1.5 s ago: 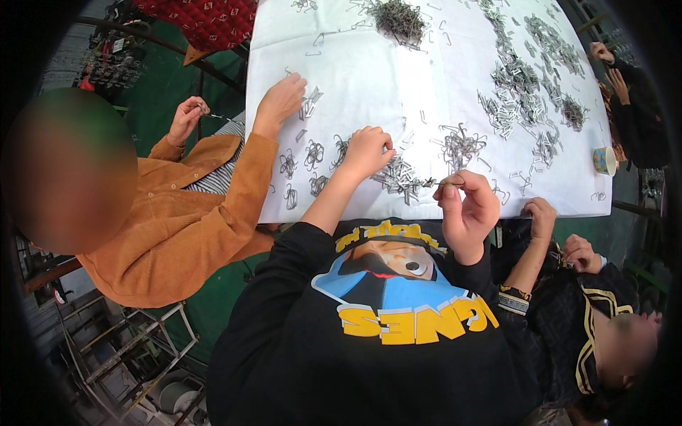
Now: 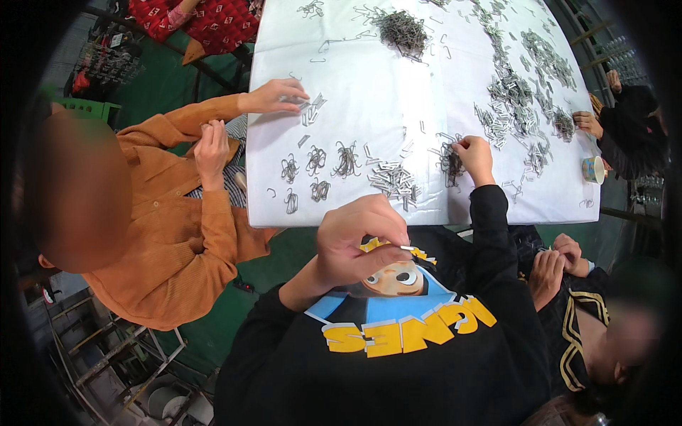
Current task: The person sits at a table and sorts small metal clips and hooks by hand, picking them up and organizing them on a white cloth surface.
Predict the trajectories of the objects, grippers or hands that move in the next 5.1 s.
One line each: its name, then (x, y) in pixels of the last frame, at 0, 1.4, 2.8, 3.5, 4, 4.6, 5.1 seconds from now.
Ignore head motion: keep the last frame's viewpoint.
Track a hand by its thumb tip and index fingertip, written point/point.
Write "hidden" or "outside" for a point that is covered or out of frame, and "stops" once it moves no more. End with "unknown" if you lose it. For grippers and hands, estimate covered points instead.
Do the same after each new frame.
chain of linked metal clips and hooks: (407, 248) (402, 281) (418, 264) (417, 259) (416, 255) (408, 260) (412, 264)
left hand: (407, 253)/(399, 243) (397, 267)/(391, 262) (422, 238)/(424, 232) (415, 252)/(417, 247) (413, 253)/(415, 237) (405, 258)/(409, 254) (409, 270)/(409, 266)
right hand: (456, 147)/(461, 149) (412, 289)/(424, 289) (426, 262)/(434, 265) (417, 262)/(427, 265) (417, 263)/(425, 264) (410, 267)/(419, 268) (411, 264)/(420, 242)

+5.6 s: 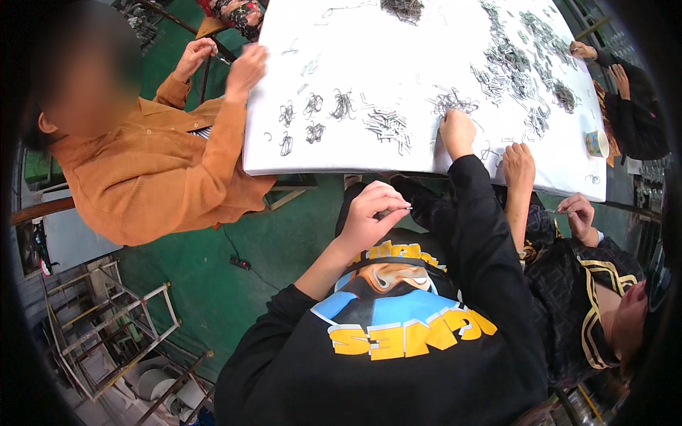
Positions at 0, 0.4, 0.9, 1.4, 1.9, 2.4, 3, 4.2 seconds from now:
chain of linked metal clips and hooks: (408, 208) (404, 202) (394, 184) (404, 189) (408, 188) (408, 190) (409, 186) (396, 182)
curved wire hook: hidden (457, 114) (418, 185) hidden hidden hidden hidden hidden
left hand: (404, 211)/(405, 208) (401, 206)/(401, 202) (392, 190)/(391, 191) (398, 191)/(397, 177) (389, 135)/(386, 131) (404, 168)/(405, 165) (404, 185)/(403, 183) (388, 182)/(388, 182)
right hand: (446, 118)/(448, 118) (459, 113)/(458, 115) (423, 182)/(427, 183) (420, 199)/(425, 198) (422, 201)/(425, 201) (416, 198)/(420, 195) (406, 198)/(410, 191) (442, 125)/(441, 130)

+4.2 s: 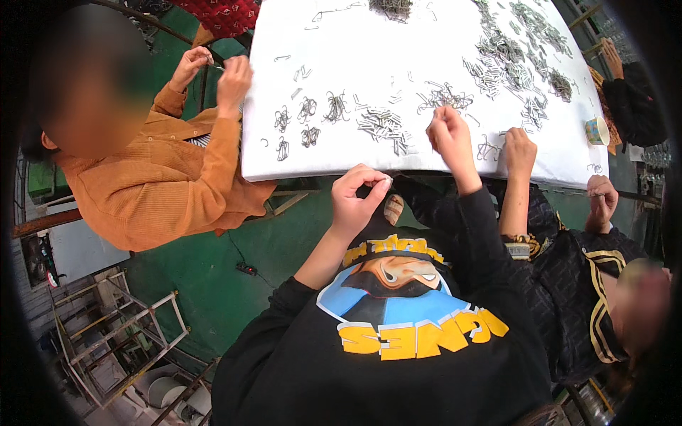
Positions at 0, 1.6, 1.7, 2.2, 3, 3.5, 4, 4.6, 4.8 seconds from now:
chain of linked metal clips and hooks: (389, 181) (408, 186) (415, 181) (416, 178) (394, 194) (406, 180) (413, 189) (410, 187) (416, 186)
flat metal clip: hidden (410, 155) (417, 168) hidden hidden hidden hidden hidden hidden
left hand: (381, 182)/(381, 182) (404, 158)/(404, 158) (409, 173)/(409, 172) (411, 183)/(407, 181) (390, 190)/(386, 193) (399, 183)/(395, 184) (407, 187)/(404, 185) (365, 132)/(363, 125) (364, 131)/(362, 128)
right hand: (433, 121)/(433, 126) (421, 189)/(426, 186) (417, 187)/(422, 185) (421, 183)/(425, 176) (459, 101)/(459, 106) (439, 156)/(439, 162) (431, 174)/(434, 179) (426, 194)/(431, 195) (426, 193)/(432, 194)

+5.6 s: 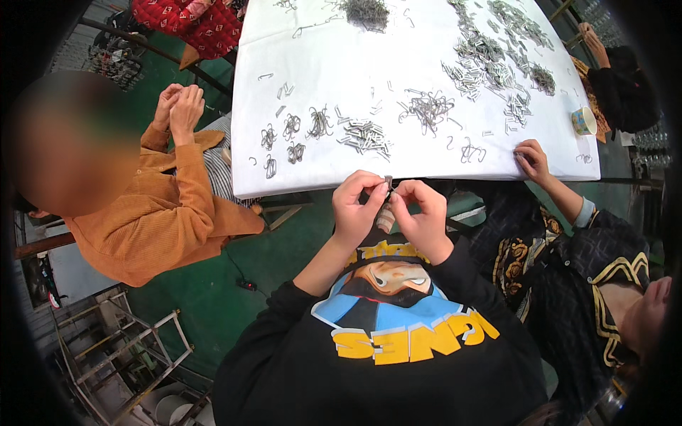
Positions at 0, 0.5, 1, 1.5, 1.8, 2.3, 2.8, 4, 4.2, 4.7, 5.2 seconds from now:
chain of linked metal clips and hooks: (389, 189) (386, 191) (388, 202) (388, 201) (385, 205) (389, 205) (385, 204) (391, 197) (394, 199) (367, 198) (381, 189)
left hand: (383, 187)/(382, 186) (382, 193)/(379, 191) (385, 205)/(381, 203) (385, 203)/(381, 202) (381, 208)/(378, 207) (384, 208)/(381, 205) (381, 206)/(378, 205) (349, 154)/(345, 147) (349, 142)/(344, 141) (352, 151)/(349, 152) (375, 190)/(374, 189)
right hand: (394, 197)/(398, 196) (411, 177)/(413, 173) (418, 106)/(421, 106) (439, 112)/(439, 105) (442, 104)/(444, 101) (438, 119)/(437, 120) (425, 115)/(426, 114) (402, 206)/(402, 205) (407, 206)/(407, 205) (388, 201)/(388, 199) (384, 198)/(386, 196)

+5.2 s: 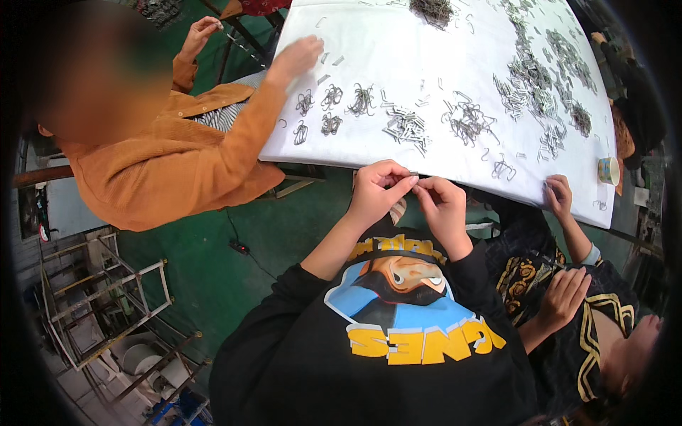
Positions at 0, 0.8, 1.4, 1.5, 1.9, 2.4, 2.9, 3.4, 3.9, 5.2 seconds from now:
chain of linked metal clips and hooks: (416, 181) (401, 202) (411, 196) (415, 196) (417, 198) (417, 203) (419, 204) (414, 201) (419, 198) (614, 226)
curved wire hook: hidden hidden hidden hidden hidden hidden (473, 127) (436, 183) (507, 175) (530, 263)
left hand: (411, 181)/(409, 179) (403, 203)/(398, 200) (409, 199)/(404, 196) (410, 199)/(404, 197) (416, 199)/(413, 195) (417, 205)/(413, 202) (416, 207)/(413, 203) (413, 204)/(411, 199) (417, 201)/(413, 197) (600, 217)/(615, 210)
right hand: (417, 190)/(419, 189) (461, 115)/(463, 116) (469, 127)/(470, 132) (472, 129)/(473, 135) (478, 132)/(476, 131) (482, 139)/(483, 131) (478, 131)/(474, 124) (447, 177)/(444, 175) (502, 179)/(499, 178) (528, 269)/(529, 269)

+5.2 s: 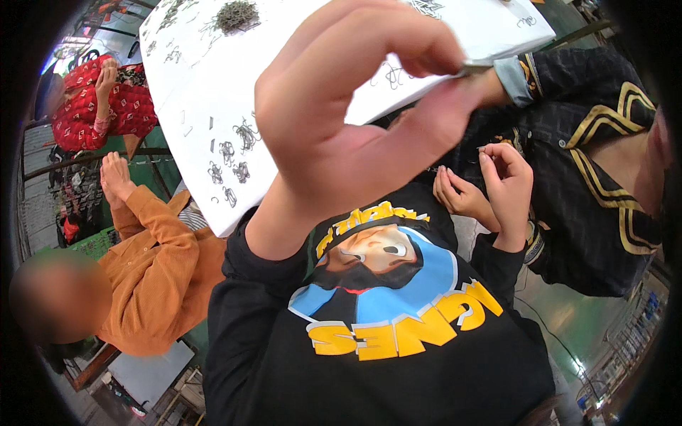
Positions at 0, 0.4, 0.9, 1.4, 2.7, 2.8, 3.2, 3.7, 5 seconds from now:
chain of linked metal clips and hooks: (472, 68) (440, 73) (357, 95) (343, 61) (258, 30) (289, 97) (316, 172) (345, 204) (403, 224)
curved wire hook: (482, 149) (466, 141) (456, 141) (441, 147) hidden hidden hidden hidden hidden
left hand: (439, 78)/(443, 49) outside unknown
right hand: (485, 156)/(486, 155) (473, 149)/(474, 147) (464, 151)/(464, 147) (448, 157)/(449, 153) (417, 75)/(418, 73) (407, 66)/(408, 65) (373, 54)/(370, 49) (361, 56)/(362, 56) (422, 230)/(422, 230)

